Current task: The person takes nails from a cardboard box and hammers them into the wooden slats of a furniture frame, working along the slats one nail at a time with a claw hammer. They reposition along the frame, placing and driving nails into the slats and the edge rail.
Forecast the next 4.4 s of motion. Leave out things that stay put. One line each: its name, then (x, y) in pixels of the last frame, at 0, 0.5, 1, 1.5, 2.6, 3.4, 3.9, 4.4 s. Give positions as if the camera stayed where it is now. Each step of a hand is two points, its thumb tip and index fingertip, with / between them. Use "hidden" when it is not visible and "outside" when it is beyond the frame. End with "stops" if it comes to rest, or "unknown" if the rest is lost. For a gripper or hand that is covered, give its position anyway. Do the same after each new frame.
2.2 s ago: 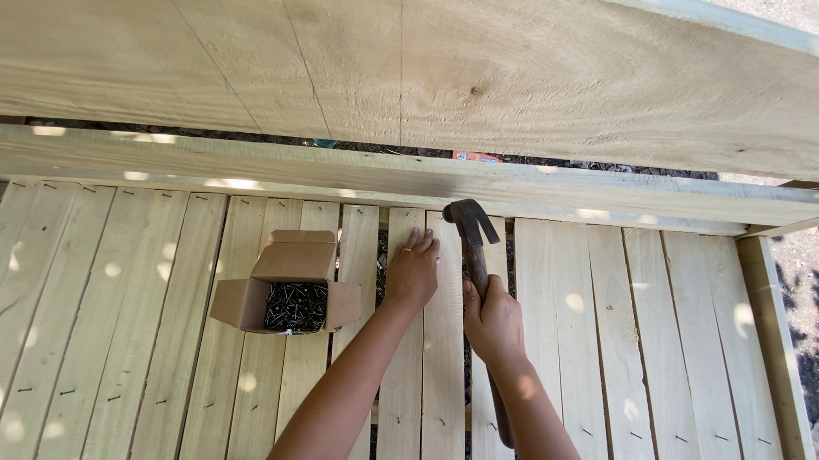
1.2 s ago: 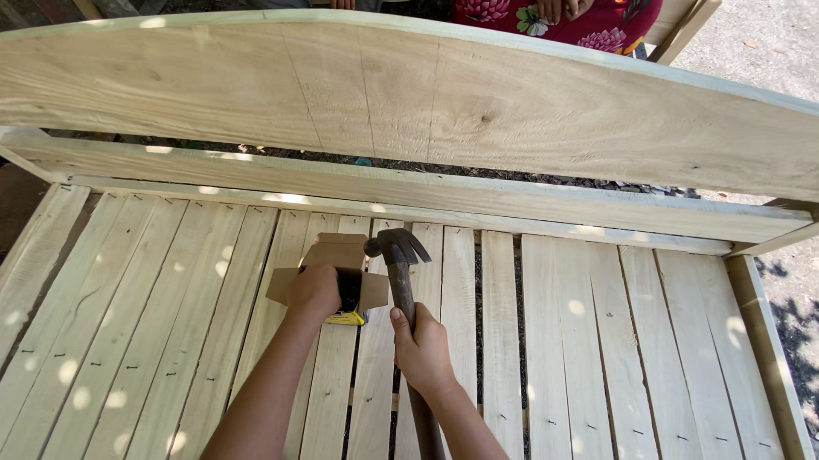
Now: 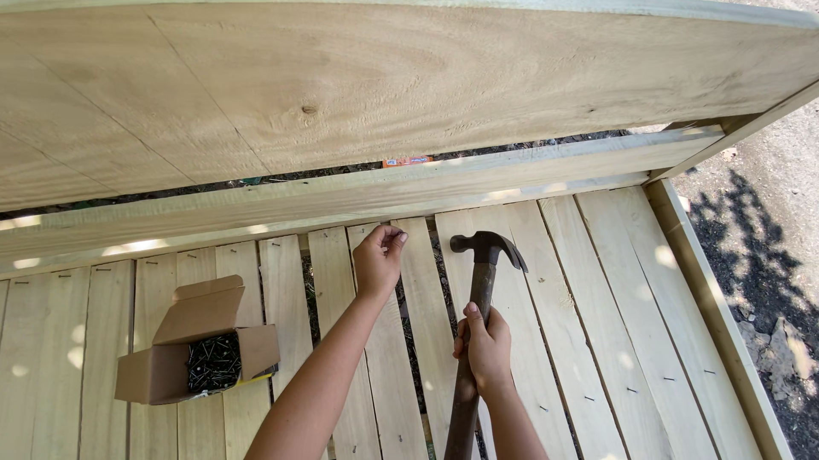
claw hammer: (475, 326) (464, 322) (464, 321) (465, 321) (451, 302) (456, 298) (435, 305) (328, 329)
left hand: (403, 235)/(400, 235) (386, 230)/(385, 224) (401, 230)/(398, 229) (400, 230)/(398, 229) (409, 234)/(407, 232) (401, 229)/(398, 229) (392, 285)/(391, 277) (227, 333)/(225, 323)
right hand: (471, 305)/(465, 318) (461, 309)/(452, 322) (463, 311)/(452, 324) (462, 310)/(453, 324) (435, 290)/(446, 300) (439, 286)/(449, 301) (425, 290)/(428, 313) (303, 316)/(323, 339)

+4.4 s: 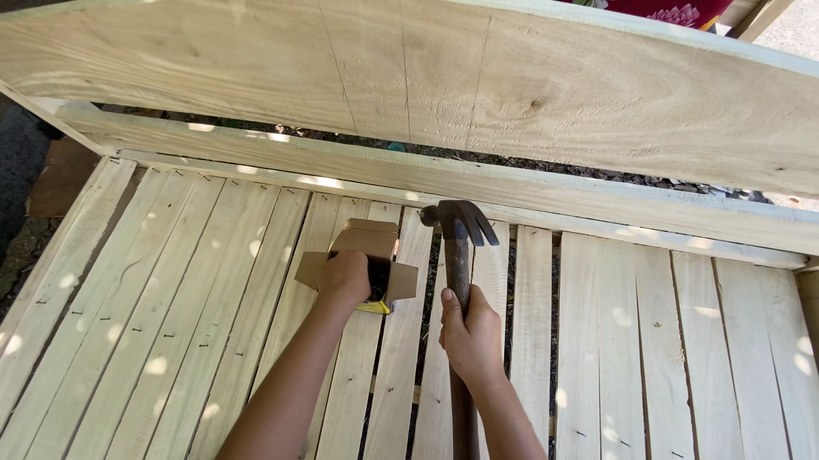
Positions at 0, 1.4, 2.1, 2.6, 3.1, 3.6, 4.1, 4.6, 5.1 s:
claw hammer: (459, 307) (598, 370) (590, 361) (593, 364) (591, 359) (604, 348) (617, 353) (589, 341) (553, 327)
small steel nail: hidden (540, 260) (568, 254) (570, 257) (572, 265) (573, 259) (573, 264) hidden hidden
left hand: (357, 285)/(357, 276) (545, 267)/(541, 264) (565, 255)/(560, 253) (565, 258)/(562, 260) (572, 265)/(566, 267) (567, 265)/(565, 266) (560, 288)/(560, 280) (558, 288)/(559, 277) (486, 282)/(486, 277)
right hand: (444, 288)/(451, 314) (590, 349)/(584, 371) (584, 339)/(580, 358) (585, 342)/(580, 360) (582, 340)/(580, 361) (591, 327)/(594, 347) (608, 343)/(606, 366) (588, 315)/(588, 336) (545, 302)/(543, 329)

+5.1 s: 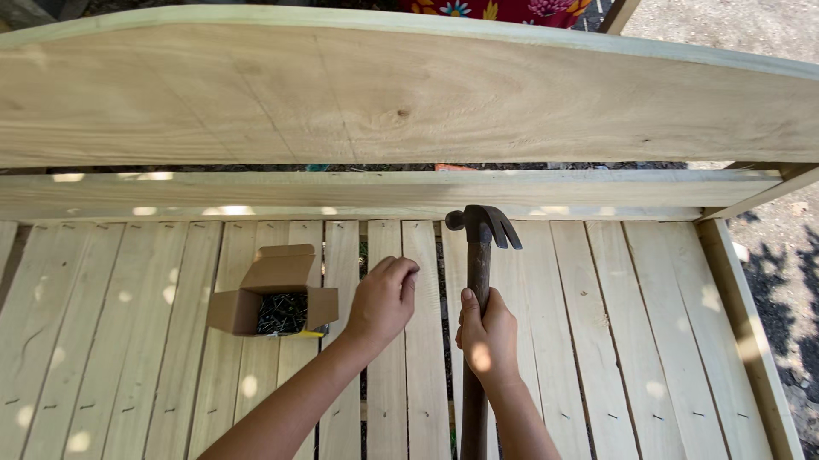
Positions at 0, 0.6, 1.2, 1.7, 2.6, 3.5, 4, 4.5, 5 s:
claw hammer: (476, 313) (367, 334) (457, 327) (519, 344) (557, 348) (560, 351) (561, 352) (558, 336) (567, 335)
small steel nail: hidden hidden (429, 307) (498, 315) (516, 238) (520, 244) (527, 246) stops
left hand: (409, 279)/(410, 274) (287, 299)/(291, 293) (430, 311)/(432, 289) (493, 312)/(490, 287) (519, 243)/(512, 243) (518, 244)/(510, 247) (525, 249)/(519, 248) (526, 252)/(519, 253) (529, 255)/(521, 249)
right hand: (466, 290)/(468, 316) (349, 317)/(364, 335) (428, 319)/(441, 312) (498, 324)/(507, 318) (545, 322)/(547, 336) (544, 335)/(549, 350) (545, 336)/(549, 350) (546, 320)/(549, 336) (557, 316)/(561, 338)

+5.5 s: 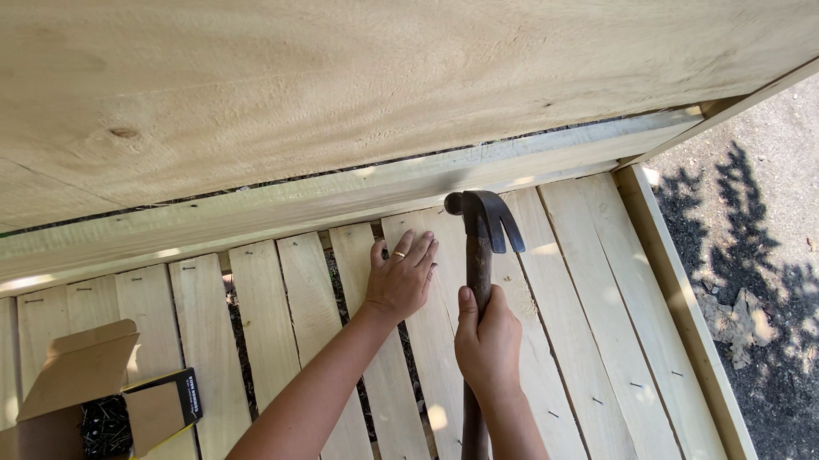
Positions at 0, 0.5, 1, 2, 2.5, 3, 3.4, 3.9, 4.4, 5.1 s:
claw hammer: (477, 310) (473, 311) (473, 309) (219, 396) (387, 343) (525, 326) (535, 301) (528, 255) (533, 273) (530, 280)
small steel nail: hidden hidden hidden hidden (161, 327) (484, 331) (510, 314) (460, 251) (422, 193) (440, 197)
left hand: (431, 266)/(433, 240) (431, 262)/(432, 238) (430, 260)/(432, 233) (139, 341)/(144, 336) (173, 340)/(166, 327) (480, 341)/(451, 291) (508, 314)/(478, 274) (461, 246)/(460, 247) (424, 194)/(418, 200) (442, 197)/(437, 203)
right hand: (461, 281)/(470, 304) (460, 274)/(470, 295) (459, 262)/(468, 280) (175, 376)/(217, 382) (284, 327)/(341, 330) (490, 362)/(495, 339) (516, 323)/(519, 310) (504, 268)/(510, 268) (512, 271)/(514, 278) (511, 277)/(515, 286)

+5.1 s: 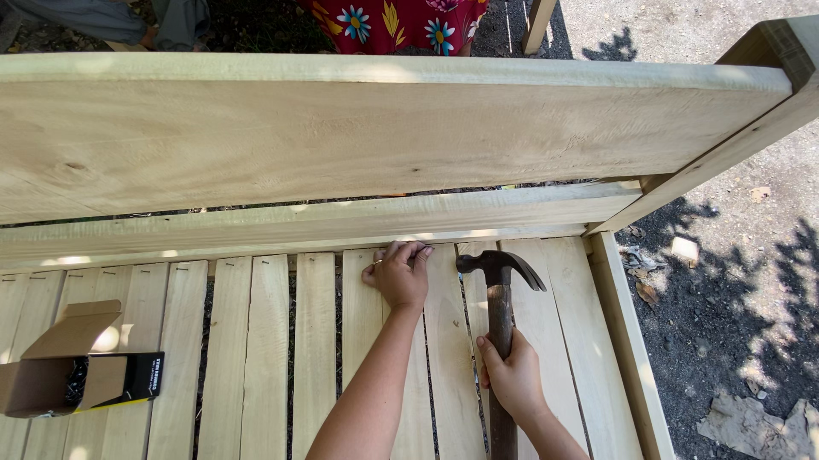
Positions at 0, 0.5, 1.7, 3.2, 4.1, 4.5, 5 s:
claw hammer: (500, 345) (501, 346) (499, 351) (495, 349) (496, 349) (497, 348) (483, 335)
right hand: (480, 337)/(485, 348) (479, 338)/(485, 347) (476, 339)/(484, 349) (475, 341)/(481, 351) (475, 341)/(481, 351) (477, 331)/(484, 350) (462, 319)/(481, 332)

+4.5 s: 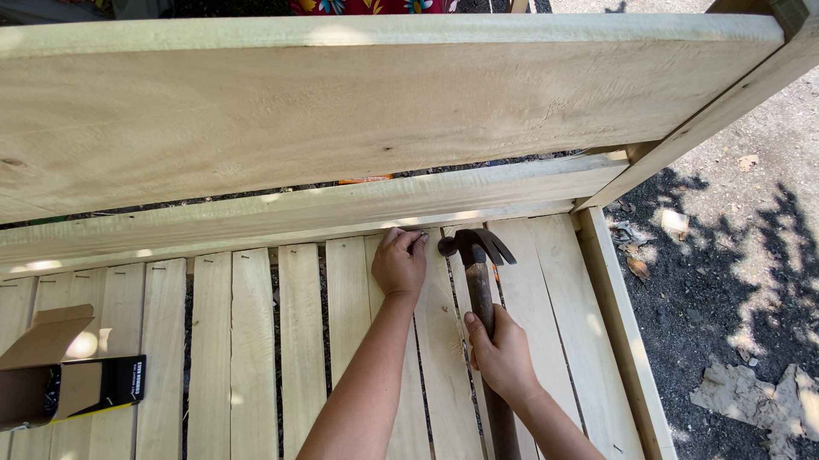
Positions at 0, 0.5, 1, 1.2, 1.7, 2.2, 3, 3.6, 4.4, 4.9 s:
claw hammer: (486, 328) (472, 316) (473, 317) (486, 308) (476, 306) (391, 301) (232, 347) (295, 332) (492, 355) (528, 332)
small steel nail: hidden hidden hidden hidden hidden hidden hidden (254, 312) (468, 336) (437, 264)
left hand: (424, 236)/(420, 237) (422, 239)/(420, 238) (417, 247)/(416, 234) (418, 276)/(423, 259) (419, 275)/(429, 253) (306, 294)/(303, 280) (100, 336)/(100, 331) (238, 302)/(247, 301) (468, 336)/(464, 348) (430, 261)/(435, 255)
right hand: (466, 313)/(474, 332) (450, 301)/(470, 314) (451, 297)/(471, 311) (466, 297)/(481, 307) (453, 283)/(473, 296) (362, 276)/(379, 298) (194, 335)/(225, 351) (250, 334)/(276, 325) (474, 353)/(481, 346) (508, 310)/(515, 317)

